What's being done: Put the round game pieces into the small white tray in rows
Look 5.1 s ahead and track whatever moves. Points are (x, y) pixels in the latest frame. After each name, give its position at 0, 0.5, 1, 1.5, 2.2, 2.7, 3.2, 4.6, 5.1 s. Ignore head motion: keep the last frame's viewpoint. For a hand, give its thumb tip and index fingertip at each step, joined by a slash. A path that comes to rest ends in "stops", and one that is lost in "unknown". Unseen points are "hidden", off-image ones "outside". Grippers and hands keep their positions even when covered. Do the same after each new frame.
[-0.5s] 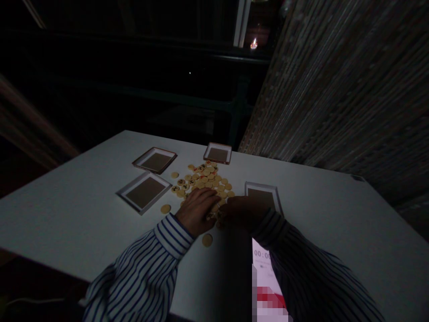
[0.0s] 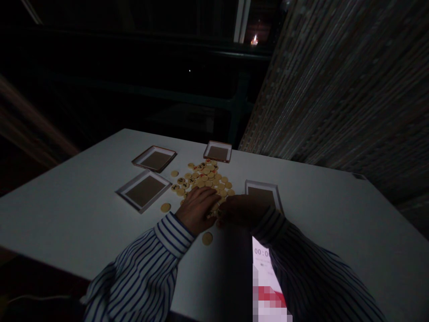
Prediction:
round wooden game piece with dark character: hidden (218, 213) (222, 206) (222, 200) (222, 199) (224, 196) (250, 190) (273, 202) (275, 207)
left hand: (213, 216)/(221, 197) (214, 216)/(221, 197) (215, 211)/(220, 195) (219, 206)/(220, 195) (221, 203)/(220, 194) (225, 201)/(222, 191) (253, 194)/(247, 185) (275, 201)/(276, 198) (277, 205)/(278, 205)
right hand: (220, 221)/(223, 215) (221, 217)/(223, 212) (224, 209)/(225, 205) (226, 205)/(226, 198) (229, 206)/(228, 197) (257, 211)/(253, 204) (286, 208)/(277, 202) (281, 211)/(275, 200) (277, 212)/(270, 202)

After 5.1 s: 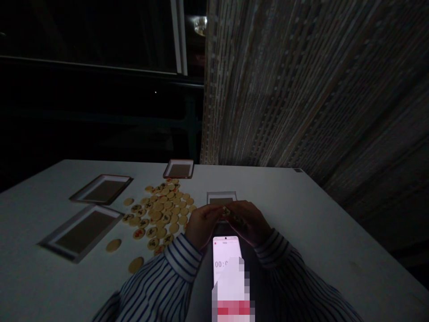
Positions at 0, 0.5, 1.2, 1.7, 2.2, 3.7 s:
round wooden game piece with dark character: (226, 213) (236, 206) (235, 208) (233, 210) hidden hidden
left hand: (227, 210)/(228, 210) (210, 205)/(212, 202) (206, 210)/(209, 203) (204, 210)/(207, 204) (207, 210)/(209, 207) (207, 211)/(209, 208)
right hand: (228, 217)/(222, 210) (237, 212)/(235, 202) (236, 212)/(234, 205) (232, 217)/(233, 215) (231, 218)/(232, 217) (234, 216)/(233, 215)

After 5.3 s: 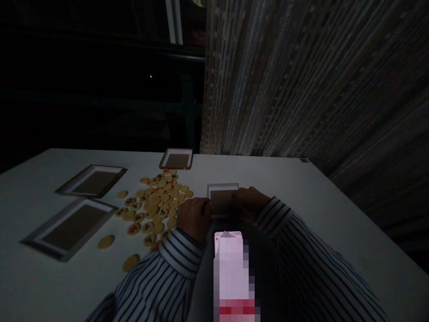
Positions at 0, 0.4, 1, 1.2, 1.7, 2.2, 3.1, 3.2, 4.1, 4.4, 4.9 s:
left hand: (208, 205)/(210, 202) (208, 205)/(210, 202) (208, 205)/(210, 201) (208, 205)/(210, 202) (207, 204)/(210, 202) (208, 204)/(210, 202) (197, 193)/(198, 188) (199, 194)/(200, 189) (129, 226)/(134, 219) (151, 231)/(156, 224) (161, 241)/(162, 230)
right hand: (236, 212)/(234, 210) (236, 212)/(234, 210) (242, 197)/(239, 198) (245, 198)/(240, 197) (249, 219)/(241, 207) (248, 219)/(241, 208) (254, 203)/(247, 200) (255, 202)/(248, 199) (242, 212)/(240, 209) (230, 211)/(226, 210) (188, 234)/(185, 228)

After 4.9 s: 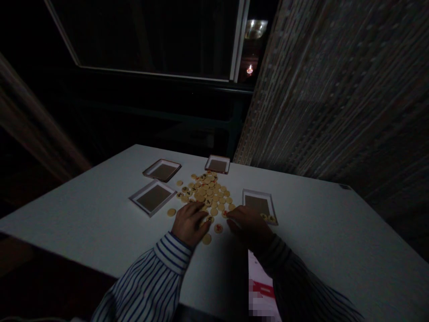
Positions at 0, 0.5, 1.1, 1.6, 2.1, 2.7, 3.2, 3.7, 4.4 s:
round wooden game piece with dark character: (210, 219) (210, 219) (209, 219) (209, 216) (208, 212) (209, 213) (212, 211) (239, 204) (256, 202)
left hand: (208, 222)/(208, 214) (211, 223)/(211, 215) (211, 223)/(211, 216) (211, 219)/(212, 211) (209, 216)/(209, 207) (212, 218)/(209, 207) (217, 215)/(211, 207) (247, 209)/(238, 201) (258, 200)/(253, 199)
right hand: (230, 220)/(227, 217) (230, 227)/(226, 222) (229, 227)/(226, 223) (230, 227)/(227, 223) (231, 225)/(228, 221) (249, 218)/(244, 216) (270, 213)/(264, 211) (271, 214)/(265, 212) (272, 213)/(266, 214)

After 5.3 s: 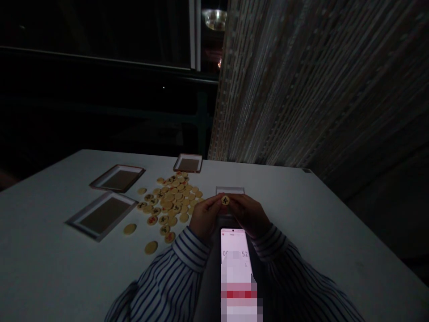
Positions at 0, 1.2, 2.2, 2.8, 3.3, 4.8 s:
round wooden game piece with dark character: (225, 200) (226, 198) (230, 207) (230, 209) (230, 209) hidden
left hand: (223, 201)/(226, 195) (218, 198)/(220, 194) (214, 208)/(218, 200) stops
right hand: (230, 204)/(224, 197) (226, 204)/(224, 196) (231, 210)/(231, 208) (230, 210)/(231, 210) (230, 210)/(229, 210) (235, 206)/(227, 206)

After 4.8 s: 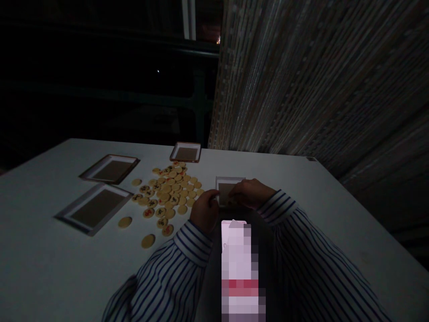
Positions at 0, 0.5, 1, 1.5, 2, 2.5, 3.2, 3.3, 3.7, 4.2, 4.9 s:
left hand: (213, 202)/(220, 192) (213, 202)/(219, 192) (214, 202)/(219, 192) (213, 202)/(219, 192) (214, 202)/(219, 192) (214, 202)/(220, 193) (214, 201)/(220, 192) (214, 201)/(220, 192) (224, 203)/(230, 195) (226, 208)/(234, 199) (223, 201)/(228, 194)
right hand: (236, 197)/(228, 197) (235, 204)/(228, 205) (235, 204)/(229, 205) (244, 190)/(242, 191) (250, 197)/(247, 197) (251, 198)/(249, 198) (251, 195)/(249, 196) (252, 196)/(250, 197) (248, 200)/(243, 201) (247, 205)/(241, 204) (251, 196)/(246, 195)

